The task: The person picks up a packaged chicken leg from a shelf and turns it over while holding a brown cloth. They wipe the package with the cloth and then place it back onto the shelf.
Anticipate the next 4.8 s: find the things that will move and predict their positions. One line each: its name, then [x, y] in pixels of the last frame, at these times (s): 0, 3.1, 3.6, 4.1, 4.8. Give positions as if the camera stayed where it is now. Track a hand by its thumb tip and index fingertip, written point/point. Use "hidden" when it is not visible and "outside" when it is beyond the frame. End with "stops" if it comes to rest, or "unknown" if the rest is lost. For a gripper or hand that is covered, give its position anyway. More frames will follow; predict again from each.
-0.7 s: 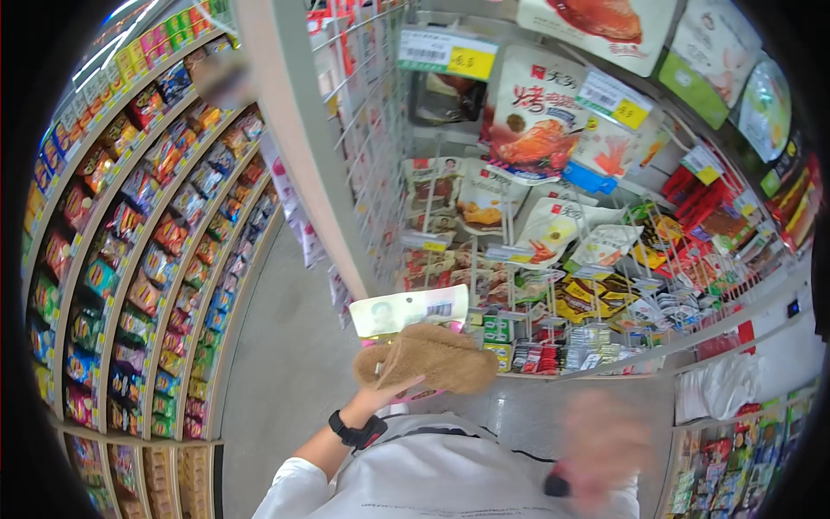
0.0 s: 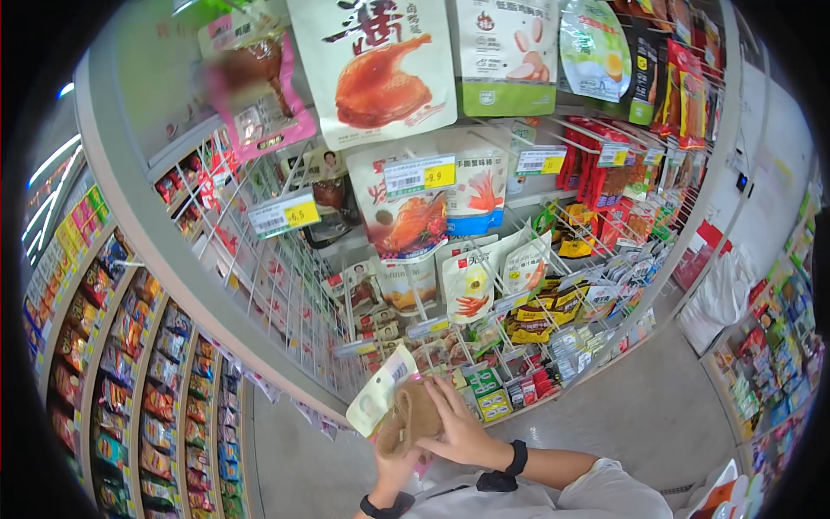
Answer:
pink and gold chicken leg package: [386, 405] [392, 429] [396, 429] [393, 422] [489, 433]
brown cloth: [412, 415] [431, 447] [437, 446] [435, 438] [455, 414]
left hand: [423, 441]/[405, 415] [405, 454]/[398, 432] [410, 454]/[402, 430] [410, 447]/[401, 422] [488, 444]/[477, 418]

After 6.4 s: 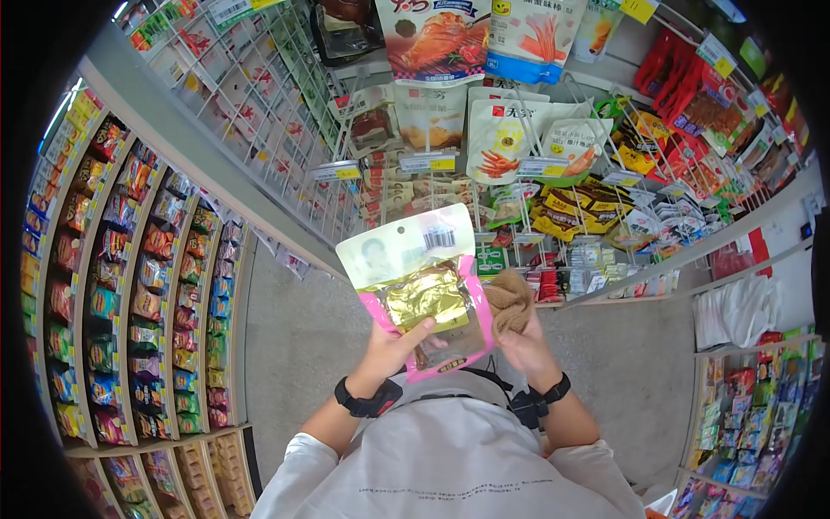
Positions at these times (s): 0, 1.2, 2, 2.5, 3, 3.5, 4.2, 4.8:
pink and gold chicken leg package: [423, 296] [421, 309] [391, 284] [418, 297] [421, 303] [420, 298] [439, 330] [452, 331]
brown cloth: [508, 302] [491, 310] [439, 333] [462, 352] [470, 341] [477, 326] [479, 342] [486, 341]
left hand: [429, 322]/[429, 303] [426, 337]/[425, 308] [404, 311]/[398, 287] [428, 324]/[425, 299] [416, 331]/[410, 301] [419, 326]/[419, 305] [436, 357]/[432, 326] [448, 358]/[440, 328]
right hand: [496, 337]/[504, 277] [464, 329]/[488, 282] [443, 371]/[443, 327] [464, 352]/[458, 309] [474, 337]/[475, 309] [479, 327]/[480, 293] [473, 355]/[478, 301] [481, 340]/[491, 307]

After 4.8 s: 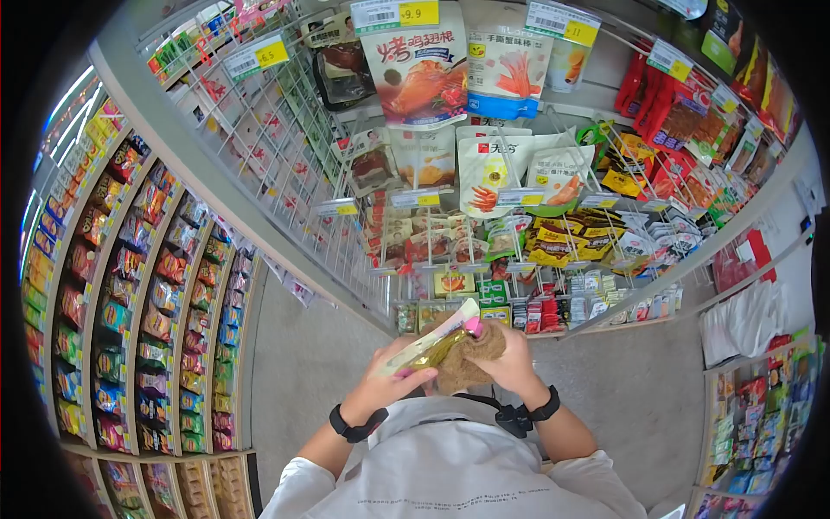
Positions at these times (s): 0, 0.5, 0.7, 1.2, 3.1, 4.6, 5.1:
pink and gold chicken leg package: [437, 349] [420, 338] [420, 340] [422, 349] [419, 341] hidden hidden
left hand: [433, 373]/[427, 346] [420, 363]/[415, 333] [421, 362]/[417, 336] [422, 372]/[420, 348] [432, 380]/[430, 340] unknown
right hand: [464, 356]/[474, 327] [451, 350]/[458, 320] [452, 352]/[459, 325] [453, 364]/[460, 336] [451, 360]/[462, 324] unknown

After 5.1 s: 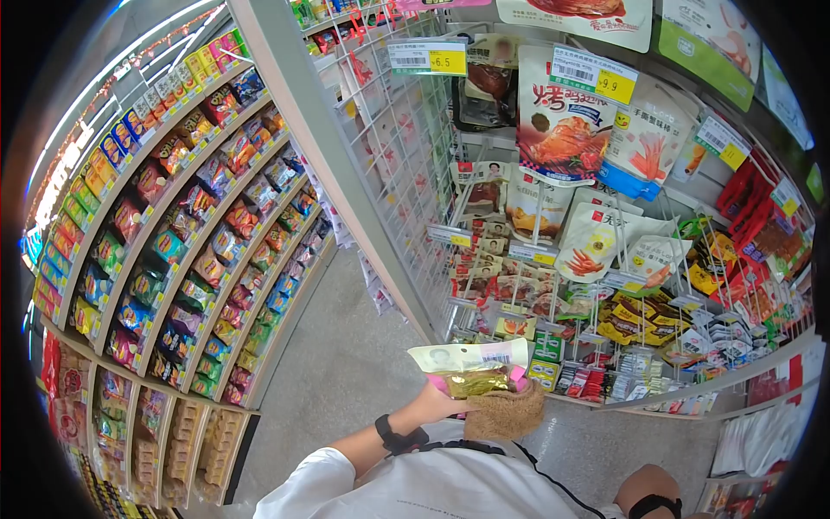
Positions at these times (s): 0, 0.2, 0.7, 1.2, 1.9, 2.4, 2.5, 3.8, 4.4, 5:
pink and gold chicken leg package: hidden hidden [473, 374] [497, 368] [500, 389] [472, 375] [462, 372] [423, 344] [429, 343] [467, 360]
brown cloth: hidden hidden [507, 409] [532, 392] [536, 415] [570, 395] [584, 381] [455, 326] [458, 326] [496, 363]

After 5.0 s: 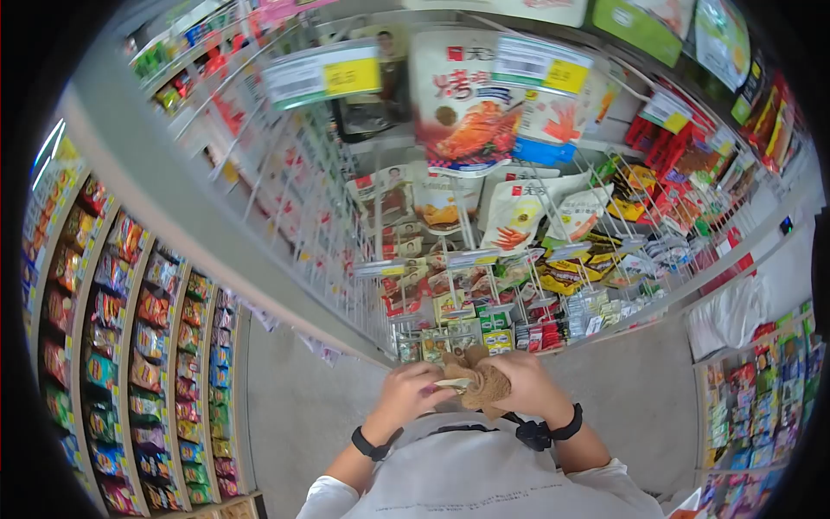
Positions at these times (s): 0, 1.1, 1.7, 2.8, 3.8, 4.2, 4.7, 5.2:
pink and gold chicken leg package: [449, 387] [496, 362] [504, 364] [513, 372] [508, 375] stops
brown cloth: [481, 381] [567, 335] [543, 343] [555, 349] [551, 351] [553, 354] stops
left hand: [454, 393]/[440, 382] [478, 361]/[471, 359] [481, 349]/[482, 352] [492, 356]/[495, 366] [489, 365]/[492, 357] [489, 367]/[481, 338] [490, 368]/[485, 343] [487, 372]/[489, 356]
right hand: [480, 401]/[482, 368] [568, 352]/[573, 323] [547, 355]/[536, 331] [551, 341]/[545, 320] [546, 348]/[540, 327] stops

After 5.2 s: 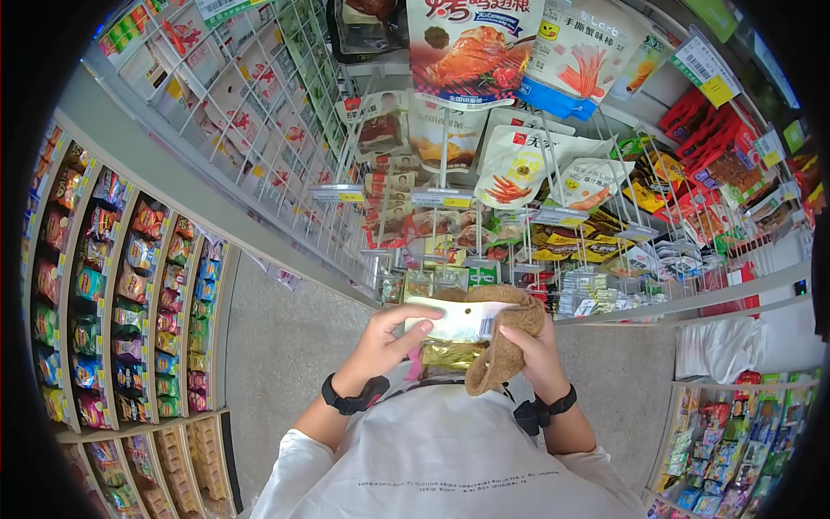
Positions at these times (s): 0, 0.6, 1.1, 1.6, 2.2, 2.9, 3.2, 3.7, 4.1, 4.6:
pink and gold chicken leg package: [453, 346] [452, 343] [453, 343] [451, 344] [449, 342] [434, 307] [422, 302] [437, 327] [463, 327] [495, 330]
brown cloth: [507, 335] [507, 332] [509, 333] [506, 333] [505, 332] [551, 294] [451, 290] [461, 334] [486, 338] [517, 339]
left hand: [429, 331]/[436, 313] [440, 343]/[433, 284] [436, 337]/[432, 296] [435, 329]/[431, 315] [424, 319]/[428, 307] [405, 293]/[412, 289] [434, 311]/[438, 305] [450, 334]/[447, 335] [470, 339]/[468, 335] [497, 337]/[497, 333]
right hand: [503, 327]/[505, 302] [502, 323]/[502, 300] [504, 323]/[504, 300] [502, 323]/[503, 300] [500, 323]/[501, 299] [555, 316]/[578, 290] [454, 346]/[469, 289] [455, 355]/[464, 308] [479, 356]/[491, 316] [512, 356]/[523, 316]

